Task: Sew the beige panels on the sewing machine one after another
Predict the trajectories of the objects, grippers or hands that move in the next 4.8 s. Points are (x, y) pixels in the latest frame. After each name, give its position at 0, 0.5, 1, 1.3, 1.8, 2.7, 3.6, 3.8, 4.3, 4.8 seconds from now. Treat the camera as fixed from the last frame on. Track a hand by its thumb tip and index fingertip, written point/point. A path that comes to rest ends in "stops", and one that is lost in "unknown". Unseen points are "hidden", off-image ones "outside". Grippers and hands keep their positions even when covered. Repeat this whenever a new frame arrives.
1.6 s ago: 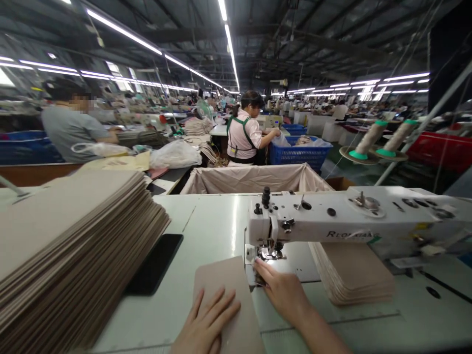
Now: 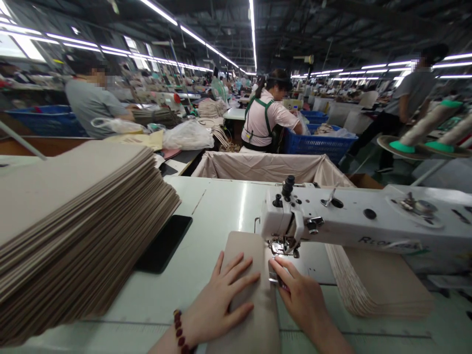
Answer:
beige fabric panel: (246, 286) (245, 275) (250, 256) (251, 244) (248, 228) (249, 209) (249, 210) (249, 211) (188, 311) (231, 320)
small thread snips: hidden hidden hidden hidden hidden hidden hidden hidden (296, 298) (313, 339)
right hand: (290, 284)/(271, 260) (289, 284)/(271, 261) (289, 285)/(271, 262) (290, 286)/(272, 262) (290, 287)/(272, 262) (290, 285)/(273, 262) (289, 285)/(273, 261) (289, 285)/(272, 263) (297, 303)/(284, 286) (320, 345)/(298, 320)

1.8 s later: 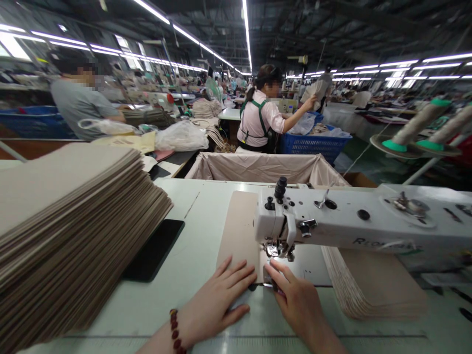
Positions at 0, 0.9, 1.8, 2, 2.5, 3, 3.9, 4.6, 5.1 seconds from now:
beige fabric panel: (242, 231) (243, 212) (243, 213) (243, 214) (179, 321) (224, 330) (227, 338) stops
small thread snips: hidden hidden hidden hidden (292, 303) (309, 345) (306, 339) outside outside
left hand: (248, 307)/(261, 276) (255, 278)/(260, 249) (254, 277)/(256, 244) (253, 274)/(254, 243) (189, 325)/(208, 295) outside outside outside outside
right hand: (286, 291)/(267, 266) (286, 289)/(268, 265) (285, 289)/(268, 265) (284, 290)/(268, 267) (293, 309)/(279, 291) (317, 351)/(294, 326) (317, 348)/(298, 325) outside outside

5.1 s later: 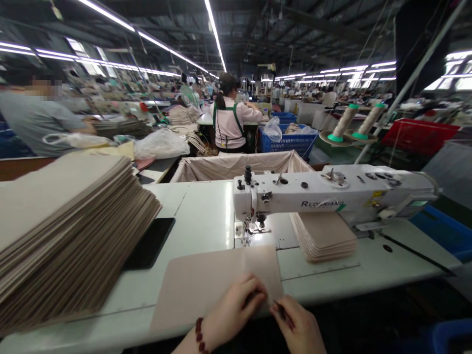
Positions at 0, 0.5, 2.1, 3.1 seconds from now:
small thread snips: (281, 311) (285, 310) (277, 316) (292, 306)
left hand: (260, 293)/(266, 296) (246, 285)/(253, 263) (231, 272)/(231, 248) (231, 274)/(231, 249)
right hand: (274, 311)/(277, 318) (276, 309)/(274, 306) (275, 318)/(274, 306) (287, 311)/(289, 315)

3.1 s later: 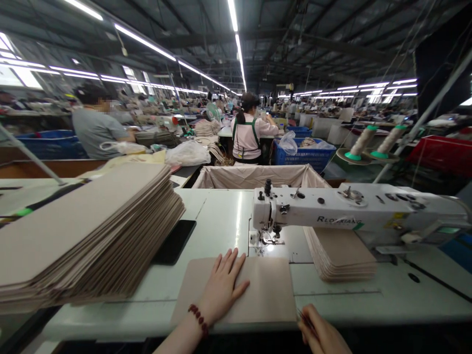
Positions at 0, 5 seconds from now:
right hand: (300, 325)/(302, 331) (295, 250)/(292, 245)

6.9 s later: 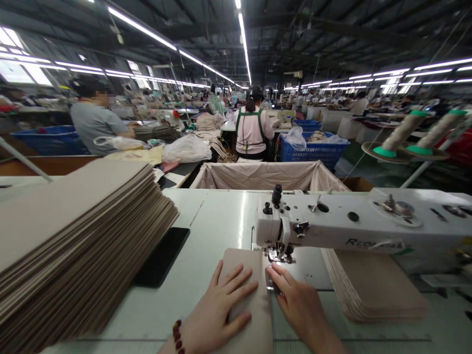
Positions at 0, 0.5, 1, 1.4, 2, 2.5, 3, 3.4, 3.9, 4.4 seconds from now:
beige fabric panel: (245, 311) (244, 306) (244, 292) (244, 278) (245, 262) (244, 243) (241, 227) (242, 220) stops
left hand: (246, 314)/(259, 285) (246, 311)/(259, 281) (245, 309)/(258, 282) (245, 308)/(258, 282) (245, 308)/(258, 284) (247, 313)/(260, 286) (255, 295)/(264, 265) (256, 277)/(262, 253) unknown

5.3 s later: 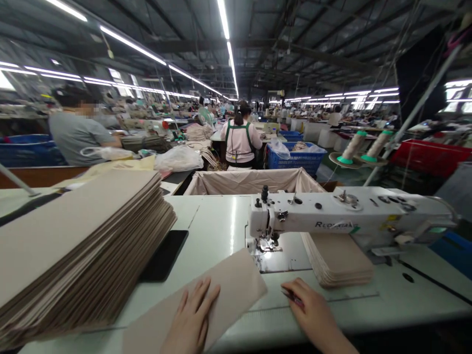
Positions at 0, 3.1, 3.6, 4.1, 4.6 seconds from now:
beige fabric panel: (336, 250) (236, 307) (240, 293) (241, 290) (241, 289)
left hand: (201, 310)/(218, 286) (240, 329)/(252, 300) (244, 292)/(253, 267) (246, 285)/(254, 262) (245, 285)/(253, 264)
right hand: (293, 297)/(281, 288) (248, 295)/(244, 277) (276, 275)/(261, 256) stops

